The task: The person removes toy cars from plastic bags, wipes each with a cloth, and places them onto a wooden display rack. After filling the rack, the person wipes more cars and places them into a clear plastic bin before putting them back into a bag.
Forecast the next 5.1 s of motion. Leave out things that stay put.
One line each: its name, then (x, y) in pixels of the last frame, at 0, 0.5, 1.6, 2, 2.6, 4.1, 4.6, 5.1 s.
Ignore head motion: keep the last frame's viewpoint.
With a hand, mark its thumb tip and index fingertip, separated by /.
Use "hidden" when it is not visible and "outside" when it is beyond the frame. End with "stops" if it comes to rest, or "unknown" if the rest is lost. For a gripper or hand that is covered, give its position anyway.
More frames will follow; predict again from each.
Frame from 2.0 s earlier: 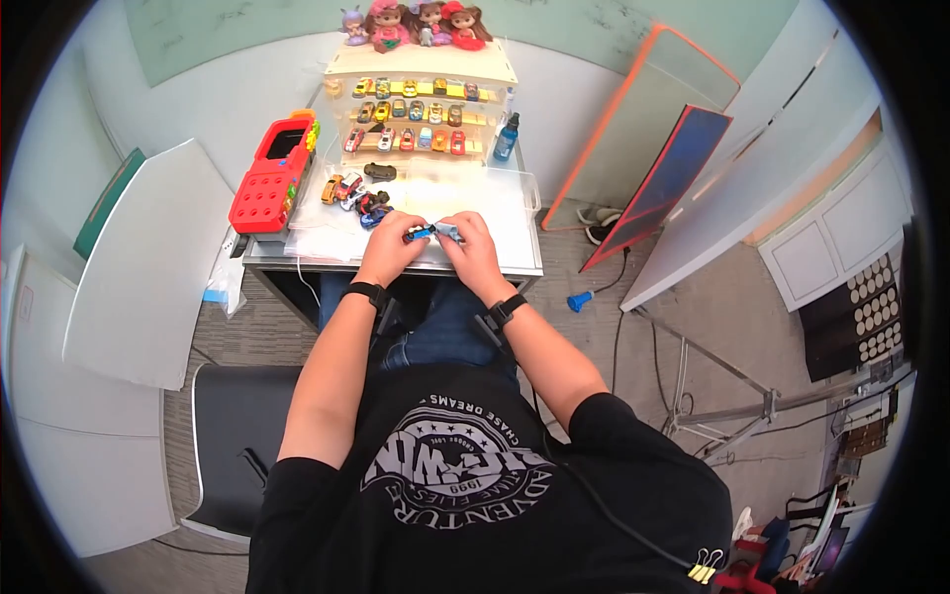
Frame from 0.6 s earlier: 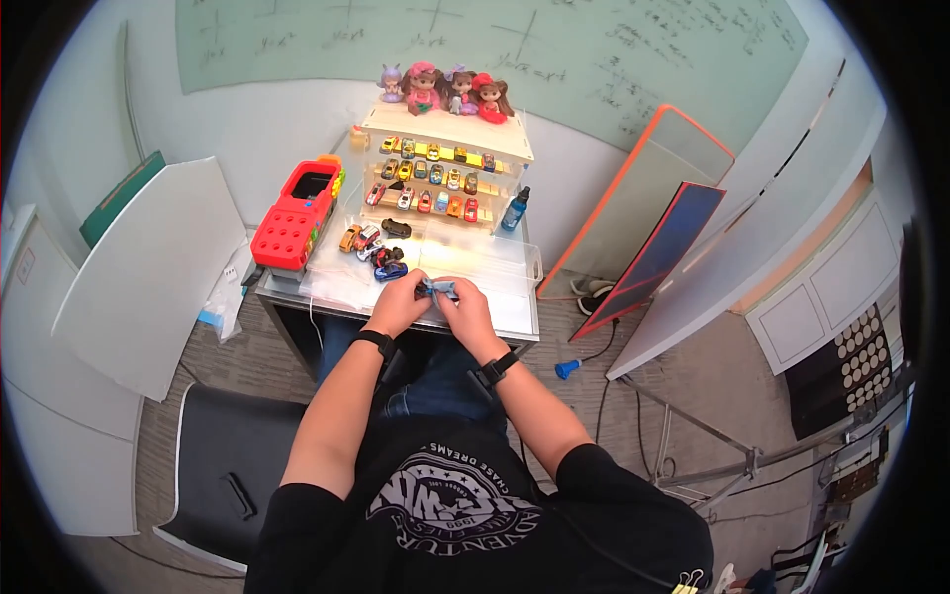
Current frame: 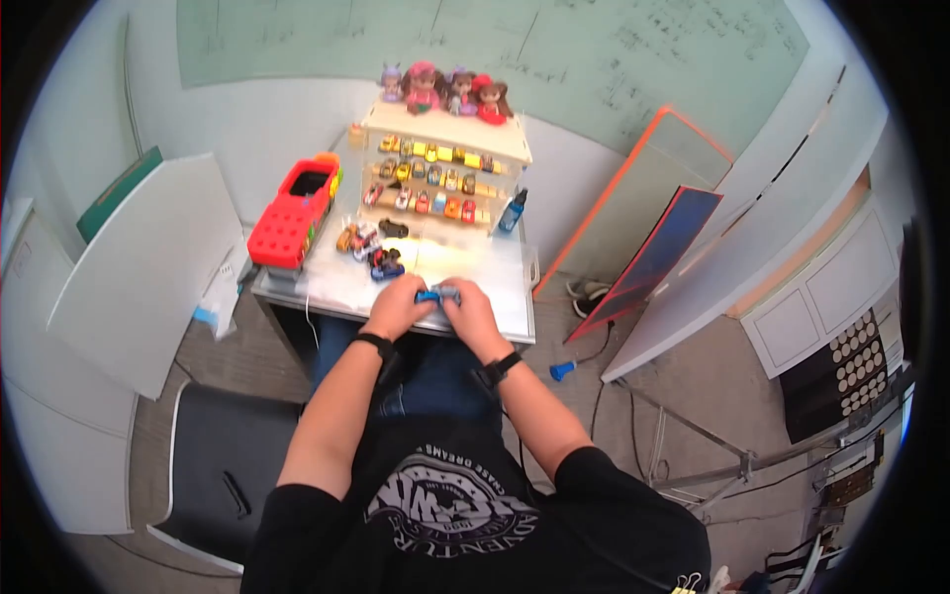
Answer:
bright blue toy car: (427, 296) (432, 295) (386, 233) (409, 243) (409, 243) hidden hidden hidden
clear plastic bag: (335, 284) (335, 284) (335, 284) (335, 284) (335, 284) (346, 231) (381, 334) (378, 370)
left hand: (432, 307)/(422, 295) (432, 303)/(432, 289) (379, 236)/(376, 225) (292, 349)/(283, 365) (312, 338)/(304, 320) (335, 227)/(331, 222) (363, 353)/(358, 346) (405, 400)/(362, 324)
right hand: (446, 303)/(444, 288) (448, 293)/(450, 278) (461, 293)/(470, 277) (462, 298)/(467, 284) (456, 298)/(460, 282) (461, 300)/(471, 283) (416, 338)/(408, 306) (398, 354)/(370, 337)

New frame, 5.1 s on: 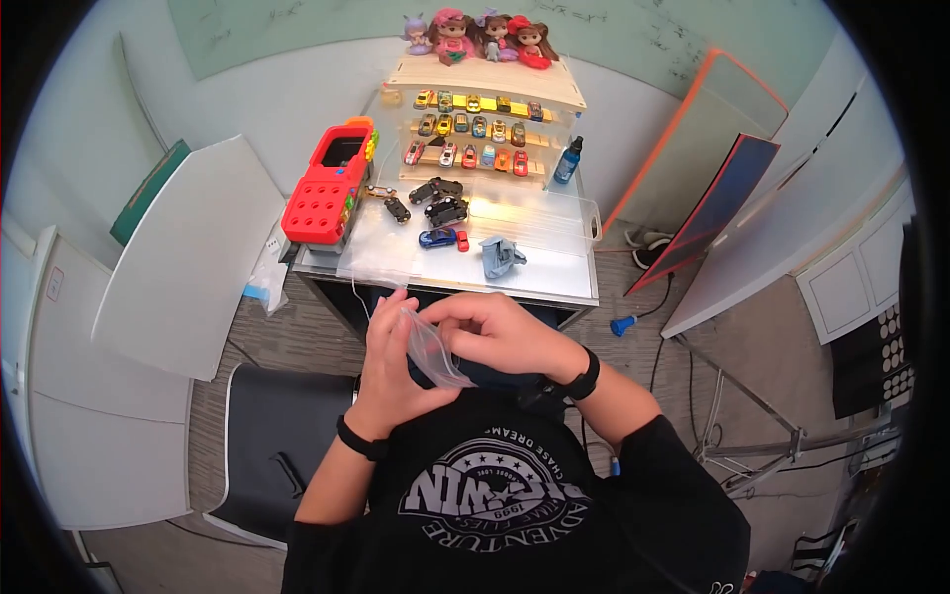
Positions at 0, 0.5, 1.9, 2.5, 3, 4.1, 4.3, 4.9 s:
clear plastic bag: (430, 350) (425, 329) (366, 319) (403, 320) (400, 325) (403, 322) stops
small red toy car: (462, 241) (462, 241) hidden hidden hidden (464, 267) (467, 263) hidden
orange toy car: (398, 209) (398, 209) (399, 202) (393, 285) hidden hidden hidden hidden
left hand: (461, 382)/(407, 311) (433, 353)/(406, 291) (375, 336)/(339, 291) (417, 335)/(380, 287) (415, 345)/(380, 296) (419, 341)/(382, 295) (425, 342)/(391, 297) (420, 344)/(388, 300)
right hand: (450, 337)/(419, 320) (447, 335)/(441, 327) (400, 210)/(386, 203) (388, 299)/(375, 289) (438, 248)/(433, 240) (458, 273)/(467, 258) (463, 270)/(469, 260) (428, 222)/(426, 206)

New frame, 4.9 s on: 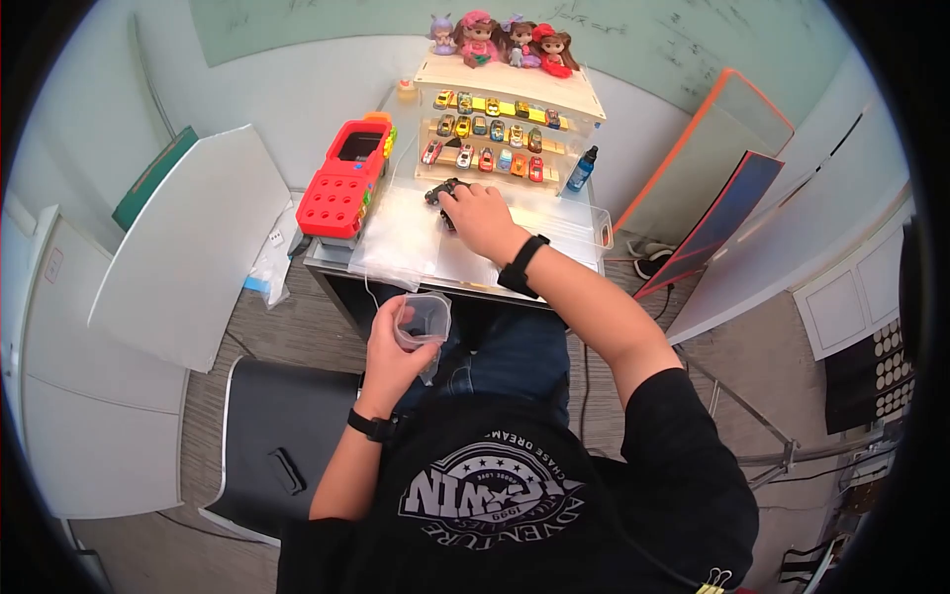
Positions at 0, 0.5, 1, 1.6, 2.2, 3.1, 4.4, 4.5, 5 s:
bright blue toy car: hidden (463, 209) (463, 209) hidden hidden hidden (429, 301) (428, 311) hidden
clear plastic bag: (423, 322) (416, 317) (419, 320) (421, 323) (422, 325) (416, 296) (420, 316) (418, 324) (419, 338)
black toy car: (448, 218) (441, 242) (424, 302) (414, 326) (415, 330) hidden hidden hidden hidden
olive green toy car: (463, 189) (463, 189) (463, 189) (463, 189) (463, 189) (463, 189) (454, 214) (452, 227) (429, 328)
white and orange toy car: (436, 193) (436, 193) (436, 193) (426, 198) (428, 218) (424, 257) hidden hidden hidden
left hand: (434, 343)/(404, 298) (432, 337)/(398, 293) (432, 334)/(400, 292) (432, 343)/(401, 300) (430, 344)/(400, 305) (428, 305)/(407, 278) (424, 319)/(403, 295) (424, 329)/(404, 298) (432, 342)/(407, 302)
right hand: (445, 222)/(443, 206) (454, 245)/(455, 238) (441, 304)/(426, 287) (432, 218)/(425, 199) (447, 232)/(446, 220) (426, 258)/(415, 242) (447, 250)/(448, 229) (451, 255)/(452, 242) (450, 327)/(426, 322)

